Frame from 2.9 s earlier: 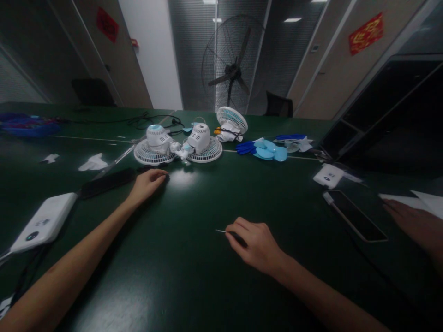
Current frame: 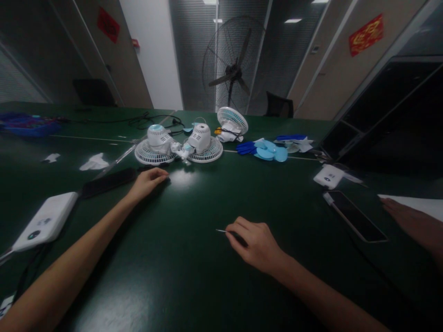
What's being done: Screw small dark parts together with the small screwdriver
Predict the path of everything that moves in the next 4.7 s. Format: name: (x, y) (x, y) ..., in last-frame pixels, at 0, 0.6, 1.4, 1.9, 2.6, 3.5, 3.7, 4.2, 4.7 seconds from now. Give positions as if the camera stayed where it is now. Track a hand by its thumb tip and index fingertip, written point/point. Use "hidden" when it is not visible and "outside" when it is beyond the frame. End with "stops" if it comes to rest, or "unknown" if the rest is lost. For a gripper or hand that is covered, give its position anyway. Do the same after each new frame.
small dark part with green circuit board: (167, 179) (167, 179) (206, 224) (215, 232) (213, 236) stops
left hand: (168, 178)/(167, 176) (169, 179)/(169, 178) (208, 225)/(207, 223) (217, 237)/(216, 235) (214, 245)/(213, 235) stops

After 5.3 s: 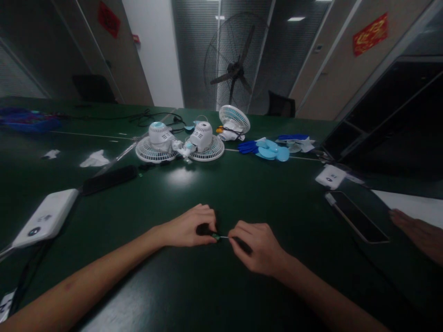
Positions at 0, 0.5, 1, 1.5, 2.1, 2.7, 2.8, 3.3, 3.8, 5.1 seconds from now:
small black-handled screwdriver: (237, 241) (234, 242) (233, 236) (239, 231) stops
small dark part with green circuit board: (215, 237) (216, 236) (218, 236) (217, 242) (173, 179) stops
left hand: (217, 245)/(214, 237) (218, 247)/(216, 240) (218, 247)/(214, 238) (217, 251)/(222, 245) (176, 182)/(176, 179) (169, 176)/(170, 175) (169, 176)/(170, 176) (169, 175)/(167, 173) (176, 178)/(174, 174) (173, 177)/(174, 175)
right hand: (234, 241)/(230, 242) (230, 241)/(226, 240) (231, 237)/(227, 236) (235, 230)/(230, 227) (235, 231)/(229, 229) stops

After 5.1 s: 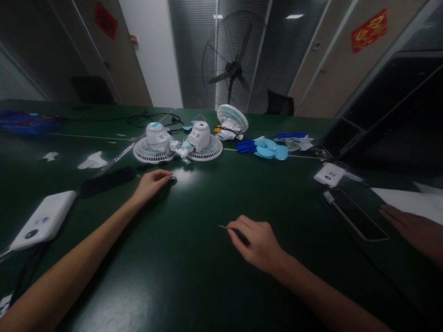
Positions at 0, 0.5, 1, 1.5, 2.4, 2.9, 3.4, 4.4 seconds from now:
small dark part with green circuit board: (172, 178) (172, 180) (172, 180) (172, 180) (214, 229) stops
left hand: (171, 178)/(172, 175) (169, 181)/(172, 179) (168, 182)/(172, 178) (170, 181)/(173, 177) (213, 236)/(218, 229) (214, 236)/(215, 231) (214, 236)/(214, 232) (214, 231)/(215, 231)

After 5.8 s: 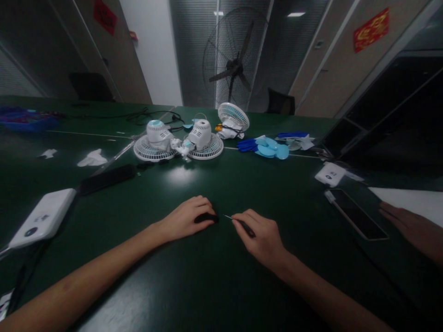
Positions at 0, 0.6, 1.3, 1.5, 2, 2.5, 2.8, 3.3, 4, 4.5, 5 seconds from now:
small dark part with green circuit board: (214, 218) (167, 174) stops
left hand: (212, 222)/(216, 217) (168, 175)/(165, 172) (162, 173)/(162, 168) (164, 173)/(163, 167) (164, 173)/(165, 169) (162, 170)/(163, 167) (162, 171)/(162, 168) (160, 168)/(159, 167) (160, 170)/(159, 165) (161, 169)/(160, 167) (166, 173)/(165, 170)

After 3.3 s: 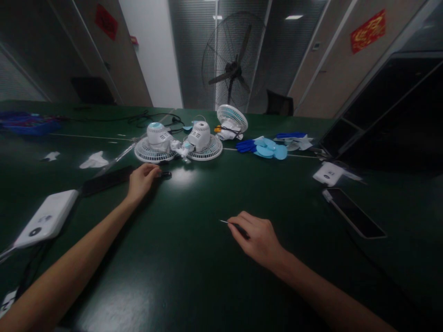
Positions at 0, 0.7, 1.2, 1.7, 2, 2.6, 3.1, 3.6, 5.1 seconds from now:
left hand: (160, 169)/(160, 168) (160, 171)/(159, 167) (161, 170)/(161, 168) (166, 174)/(165, 171) (167, 174)/(166, 172) (168, 175)/(167, 172) (169, 175)/(167, 173) stops

